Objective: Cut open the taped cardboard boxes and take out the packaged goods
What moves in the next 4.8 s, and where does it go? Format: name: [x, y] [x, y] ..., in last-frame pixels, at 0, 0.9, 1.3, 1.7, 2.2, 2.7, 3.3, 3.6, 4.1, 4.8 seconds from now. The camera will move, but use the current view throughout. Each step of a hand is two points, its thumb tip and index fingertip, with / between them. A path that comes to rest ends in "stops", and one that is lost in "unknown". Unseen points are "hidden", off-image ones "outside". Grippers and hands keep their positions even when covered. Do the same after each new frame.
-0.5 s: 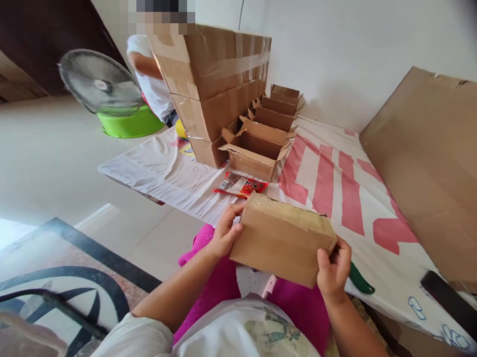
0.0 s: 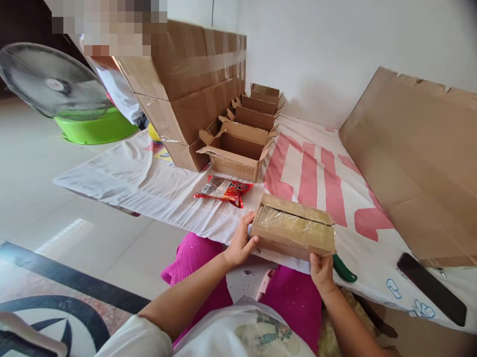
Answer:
red snack packet: [224, 189] [224, 181] [236, 175] [233, 179] [232, 180] [228, 179] stops
green utility knife: [344, 269] [344, 269] [344, 269] [344, 269] [344, 269] [323, 251] [341, 217] [267, 213] [293, 218] [313, 224]
left hand: [258, 236]/[258, 213] [219, 183]/[220, 173] [236, 180]/[229, 161] [234, 192]/[234, 172] [228, 178]/[238, 170] [268, 234]/[277, 223] [273, 240]/[280, 231] [271, 237]/[281, 230] stops
right hand: [313, 252]/[317, 245] [310, 250]/[312, 245] [311, 249]/[311, 243] [312, 249]/[312, 243] [311, 249]/[312, 245] [334, 244]/[327, 238] [351, 224]/[348, 214] [300, 219]/[287, 212] [308, 222]/[306, 224] [325, 228]/[325, 229]

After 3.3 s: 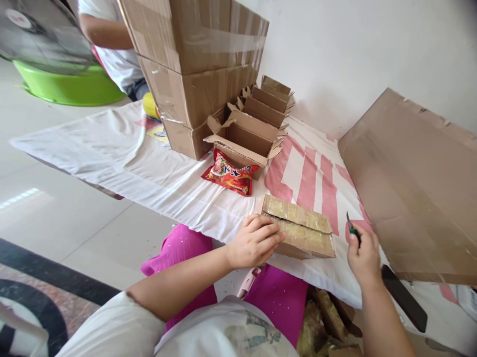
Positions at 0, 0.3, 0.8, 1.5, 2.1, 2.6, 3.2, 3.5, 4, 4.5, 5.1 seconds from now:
green utility knife: [353, 231] [306, 225] [312, 228] [327, 236] [347, 244] [344, 242] [345, 241] [352, 237] [348, 259] [346, 279] [346, 279]
left hand: [276, 244]/[286, 236] [274, 241]/[286, 235] [274, 241]/[286, 235] [274, 240]/[286, 236] [274, 240]/[286, 237] [274, 240]/[286, 237] [275, 240]/[287, 236] [279, 238]/[286, 229] [277, 258]/[293, 252] [253, 244]/[258, 237] [249, 216]/[252, 216]
right hand: [350, 236]/[347, 225] [308, 227]/[295, 218] [312, 230]/[308, 231] [328, 237]/[326, 238] [351, 246]/[351, 251] [347, 243]/[342, 241] [348, 245]/[347, 246] [356, 240]/[347, 233] [332, 258]/[329, 251] [318, 260]/[327, 241] [313, 265]/[313, 265]

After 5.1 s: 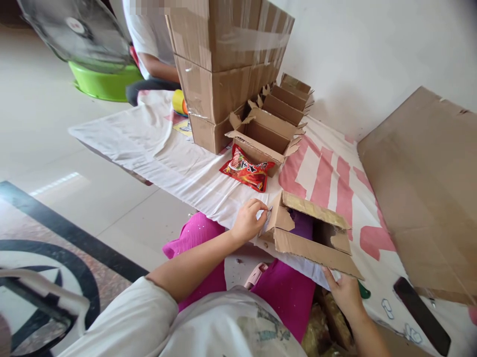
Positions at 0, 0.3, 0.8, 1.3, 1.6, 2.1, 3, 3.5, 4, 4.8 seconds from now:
small scrap of tape: [265, 212] [273, 236] [288, 284] [363, 279] [390, 305] hidden hidden hidden hidden hidden
left hand: [264, 210]/[267, 211] [261, 248]/[264, 252] [282, 285]/[287, 286] [278, 278]/[282, 281] [280, 279]/[285, 282] [258, 228]/[263, 225] [283, 252]/[294, 253] [283, 254]/[294, 253] [293, 218]/[303, 212] [294, 210]/[303, 211]
right hand: [324, 266]/[323, 266] [315, 276]/[311, 280] [300, 279]/[297, 291] [364, 280]/[360, 286] [391, 305]/[393, 312] [371, 269]/[369, 262] [311, 252]/[310, 235] [358, 236]/[357, 238] [342, 224]/[322, 218] [352, 228]/[345, 231]

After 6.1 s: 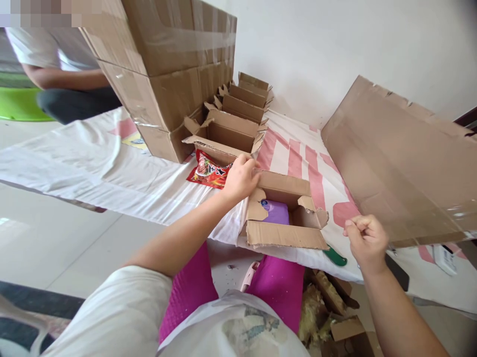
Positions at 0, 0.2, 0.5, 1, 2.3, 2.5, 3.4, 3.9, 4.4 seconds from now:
left hand: [261, 174]/[261, 170] [281, 215]/[274, 213] [270, 218]/[264, 209] [258, 217]/[262, 220] [255, 201]/[249, 205] [253, 203]/[247, 206] [253, 207]/[247, 208] [253, 208]/[247, 213] [254, 209]/[249, 214]
right hand: [348, 221]/[360, 232] [332, 236]/[338, 239] [291, 224]/[293, 226] [295, 228]/[301, 203] [305, 203]/[308, 211] [307, 201]/[312, 211] [311, 216]/[297, 213] [309, 216]/[301, 222] [318, 215]/[310, 219]

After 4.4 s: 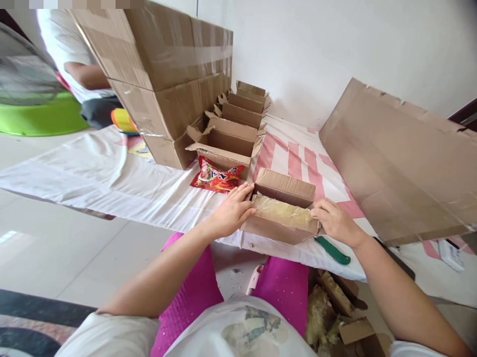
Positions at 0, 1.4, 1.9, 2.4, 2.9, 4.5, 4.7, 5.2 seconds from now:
small cardboard box with yellowish tape: [282, 209] [284, 215] [269, 206] [209, 198] stops
purple tissue pack: hidden [275, 214] [279, 206] [300, 231] [296, 236] [289, 211] [291, 241] [219, 256]
left hand: [255, 210]/[251, 216] [258, 227]/[259, 223] [240, 221]/[241, 221] [177, 216]/[178, 199] [284, 241]/[281, 221] [280, 216]/[274, 212] [282, 256]/[274, 246] [200, 261]/[196, 255]
right hand: [318, 214]/[311, 218] [289, 225]/[290, 219] [300, 206]/[302, 216] [319, 236]/[319, 244] [320, 251]/[318, 241] [298, 219]/[300, 216] [302, 244]/[301, 242] [241, 289]/[242, 266]

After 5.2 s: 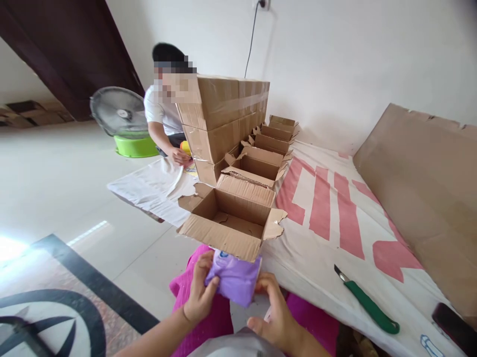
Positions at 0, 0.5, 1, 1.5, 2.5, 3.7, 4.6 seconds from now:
small cardboard box with yellowish tape: [233, 216] [233, 216] [233, 216] [233, 216] [245, 199] stops
purple tissue pack: [235, 276] [238, 260] [240, 248] [234, 248] [236, 247] [232, 241] [235, 239]
right hand: [250, 319]/[254, 292] [279, 244]/[279, 245] [268, 258]/[272, 244] [247, 269]/[255, 236] [268, 229]/[268, 226] [276, 227]/[272, 224] [273, 242]/[269, 235]

